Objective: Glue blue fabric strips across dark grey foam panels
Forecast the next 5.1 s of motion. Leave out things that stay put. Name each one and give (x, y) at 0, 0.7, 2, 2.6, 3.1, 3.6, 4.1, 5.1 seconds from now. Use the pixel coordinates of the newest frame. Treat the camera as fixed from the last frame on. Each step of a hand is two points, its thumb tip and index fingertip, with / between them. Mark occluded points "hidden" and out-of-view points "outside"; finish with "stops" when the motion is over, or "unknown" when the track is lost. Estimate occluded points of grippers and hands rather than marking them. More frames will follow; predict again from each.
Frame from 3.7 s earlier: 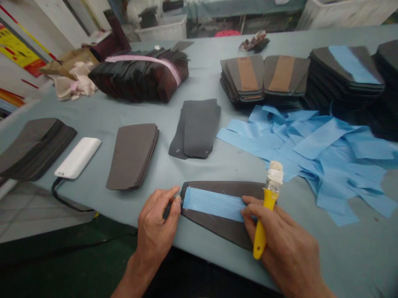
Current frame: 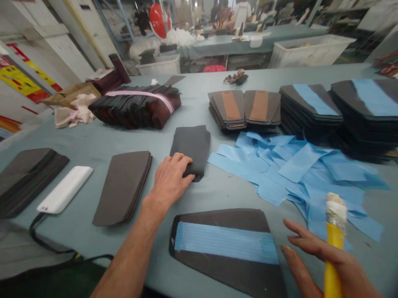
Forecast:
yellow-handled glue brush: hidden (344, 258) (278, 178) (293, 211) (305, 219) (329, 281) outside outside
dark grey fabric panel: (192, 151) (190, 141) (225, 189) (214, 206) (213, 219) (216, 241) (226, 247) (230, 244)
left hand: (190, 174)/(192, 165) (181, 152)/(186, 153) (202, 195)/(210, 190) (180, 202)/(181, 181) (170, 213)/(175, 193) (177, 216)/(178, 204) (189, 229)/(187, 210) (200, 258)/(202, 213)

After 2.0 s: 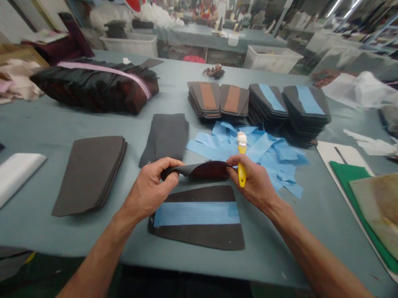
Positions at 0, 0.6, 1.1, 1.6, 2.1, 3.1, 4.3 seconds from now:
yellow-handled glue brush: (242, 159) (249, 179) (257, 184) (267, 221) (267, 249) (266, 256) (256, 234)
dark grey fabric panel: (200, 170) (188, 184) (187, 195) (190, 211) (199, 216) (204, 212) (201, 214)
left hand: (179, 174)/(187, 171) (158, 182)/(159, 164) (147, 193)/(153, 176) (155, 196)/(156, 186) (166, 206)/(164, 190) (177, 233)/(179, 193) (205, 241)/(209, 188)
right hand: (230, 167)/(228, 166) (233, 193)/(227, 195) (239, 202)/(228, 203) (239, 231)/(234, 235) (238, 246)/(236, 250) (241, 250)/(238, 252) (241, 244)/(240, 238)

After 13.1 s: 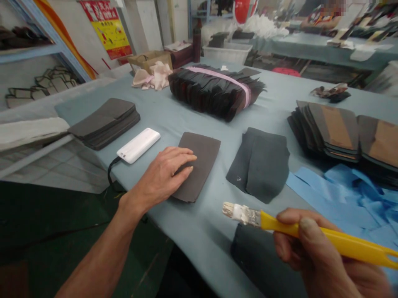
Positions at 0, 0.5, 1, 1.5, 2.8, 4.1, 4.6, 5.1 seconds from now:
yellow-handled glue brush: (308, 233) (248, 206) (240, 192) (236, 208) (240, 158) (251, 127) (212, 133) (210, 161)
left hand: (192, 167)/(199, 161) (190, 171)/(198, 168) (190, 171)/(196, 168) (189, 172)/(195, 168) (186, 169)/(195, 166) (184, 169)/(195, 166) (188, 186)/(197, 180) unknown
right hand: (298, 218)/(278, 225) (233, 186)/(230, 202) (223, 175)/(225, 191) (223, 189)/(220, 212) (227, 144)/(230, 166) (238, 113)/(241, 130) (201, 123)/(207, 140) (208, 153)/(205, 163)

